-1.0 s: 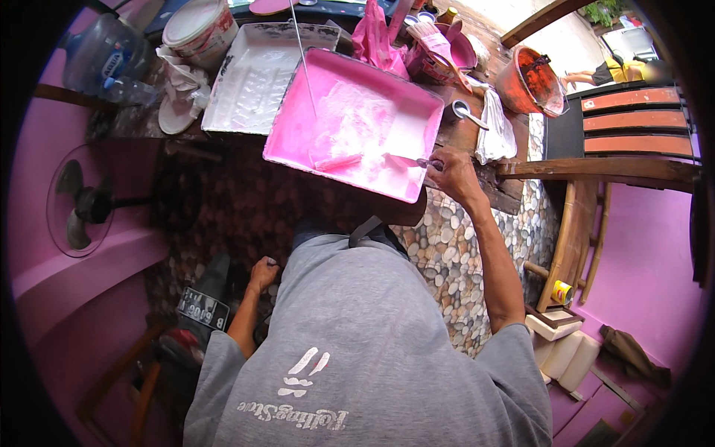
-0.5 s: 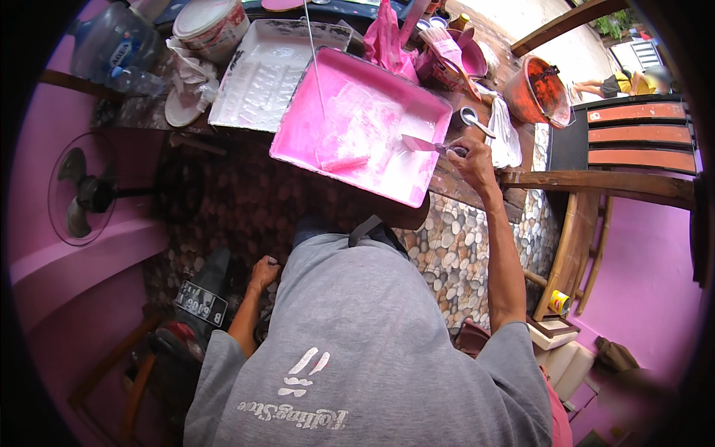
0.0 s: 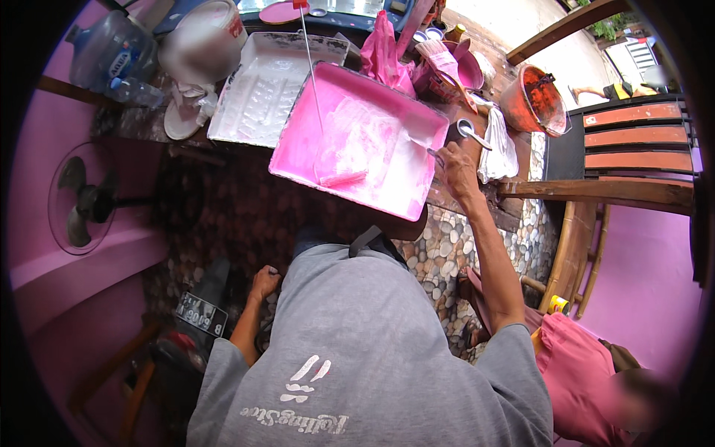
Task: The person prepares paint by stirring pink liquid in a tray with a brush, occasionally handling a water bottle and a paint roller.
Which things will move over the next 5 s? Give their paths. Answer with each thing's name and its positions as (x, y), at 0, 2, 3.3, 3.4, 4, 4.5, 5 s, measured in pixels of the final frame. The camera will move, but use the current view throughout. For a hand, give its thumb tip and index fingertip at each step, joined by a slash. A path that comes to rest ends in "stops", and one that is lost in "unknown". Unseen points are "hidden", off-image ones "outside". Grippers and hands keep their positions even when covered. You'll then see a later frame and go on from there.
metal paint scraper with dark handle: (428, 150) (413, 194) (416, 181) (426, 170) (431, 164) (429, 148) (432, 140)
right hand: (435, 163)/(439, 154) (429, 202)/(431, 198) (434, 185)/(437, 177) (440, 179)/(443, 171) (445, 167)/(449, 165) (450, 149)/(453, 151) (444, 152)/(445, 142)

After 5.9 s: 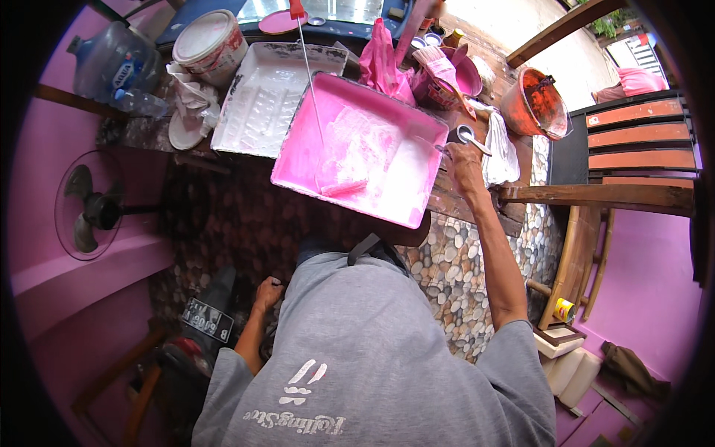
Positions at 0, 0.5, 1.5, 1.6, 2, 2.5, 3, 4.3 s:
metal paint scraper with dark handle: (435, 146) (426, 193) (421, 194) (413, 201) (424, 190) (428, 178) (433, 160) (438, 149)
left hand: (281, 287)/(276, 282) (293, 299)/(288, 296) (340, 327)/(335, 325) (345, 333)/(340, 331) (381, 330)/(377, 329) (370, 317)/(366, 317) (383, 313)/(379, 313) (385, 314)/(381, 313)
right hand: (446, 158)/(447, 151) (435, 203)/(437, 196) (432, 196)/(436, 193) (428, 196)/(430, 191) (435, 187)/(436, 184) (443, 177)/(442, 170) (449, 166)/(445, 159) (445, 153)/(443, 146)

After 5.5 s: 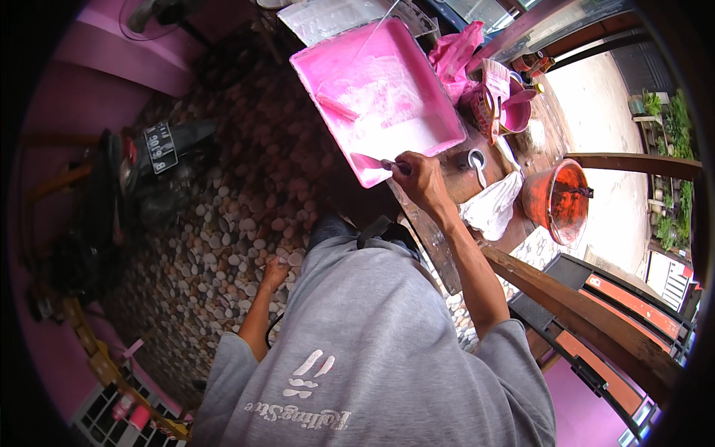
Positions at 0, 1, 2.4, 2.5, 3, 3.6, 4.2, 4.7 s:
metal paint scraper with dark handle: (382, 164) (439, 144) (447, 137) (442, 143) (421, 150) (398, 157) (384, 163) (408, 159)
right hand: (398, 164)/(404, 163) (448, 156)/(452, 147) (454, 145)/(458, 141) (452, 149)/(455, 145) (428, 163)/(430, 154) (408, 165)/(412, 161) (398, 163)/(403, 161) (418, 161)/(426, 159)

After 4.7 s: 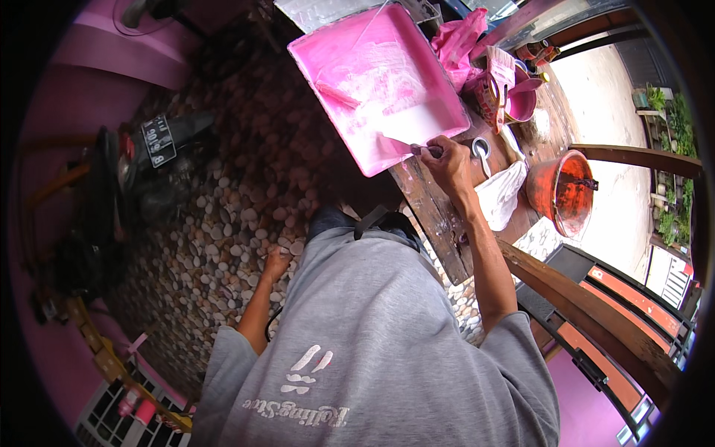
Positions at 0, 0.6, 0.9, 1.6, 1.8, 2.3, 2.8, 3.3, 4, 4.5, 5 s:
metal paint scraper with dark handle: (410, 148) (430, 138) (434, 135) (445, 130) (453, 126) (442, 133) (412, 144) (386, 155) (404, 143) (423, 141) (450, 129)
left hand: (291, 255)/(288, 253) (290, 255)/(288, 254) (291, 255)/(288, 253) (291, 257)/(288, 255) (290, 256)/(287, 255) (280, 265)/(279, 261) (277, 253)/(275, 250) (284, 257)/(282, 254) stops
right hand: (421, 149)/(429, 147) (445, 147)/(448, 140) (448, 144)/(452, 137) (456, 137)/(460, 132) (459, 133)/(464, 129) (448, 140)/(454, 137) (420, 147)/(428, 145) (397, 159)/(402, 157) (410, 147)/(418, 146) (429, 151)/(435, 147) (451, 140)/(457, 136)

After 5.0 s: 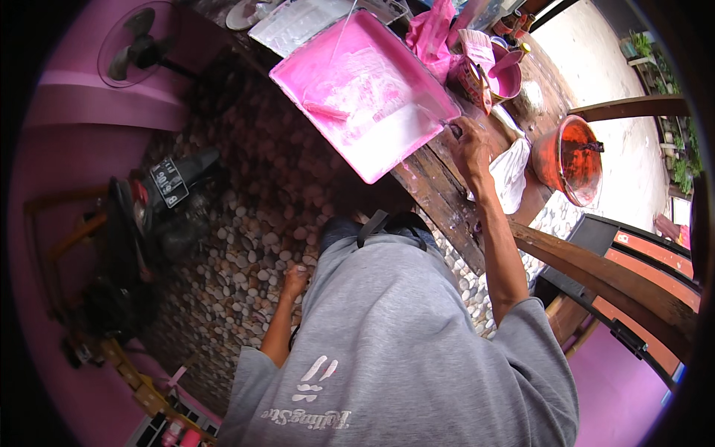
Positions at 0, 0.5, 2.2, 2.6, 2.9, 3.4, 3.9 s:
metal paint scraper with dark handle: (441, 122) (437, 120) (387, 155) (395, 150) (396, 151) (396, 150) (386, 154)
right hand: (444, 132)/(449, 127) (449, 126)/(453, 121) (400, 165)/(402, 157) (407, 158)/(409, 153) (409, 153)/(413, 149) (405, 152)/(412, 149) (395, 154)/(403, 151)

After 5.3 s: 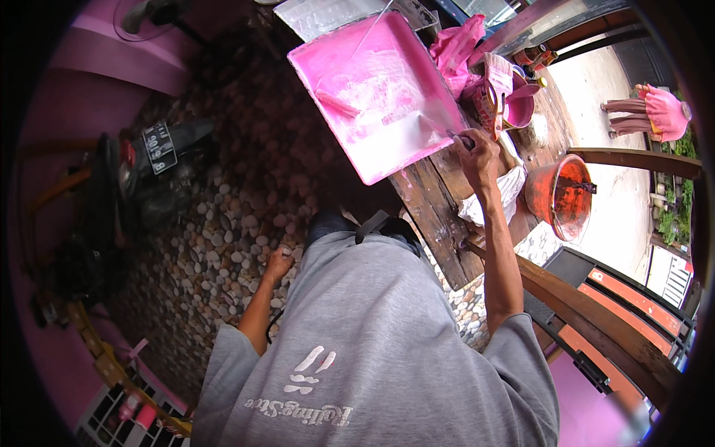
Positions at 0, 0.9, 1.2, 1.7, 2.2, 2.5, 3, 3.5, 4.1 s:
metal paint scraper with dark handle: (448, 133) (384, 166) (397, 161) (387, 152) (442, 139) (446, 132) (447, 132) (446, 132) (435, 132)
right hand: (455, 140)/(459, 136) (395, 181)/(392, 171) (405, 170)/(409, 163) (395, 151)/(404, 148) (450, 139)/(459, 137) (453, 141)/(459, 138) (454, 140)/(460, 135) (453, 139)/(458, 136) (441, 145)/(446, 139)

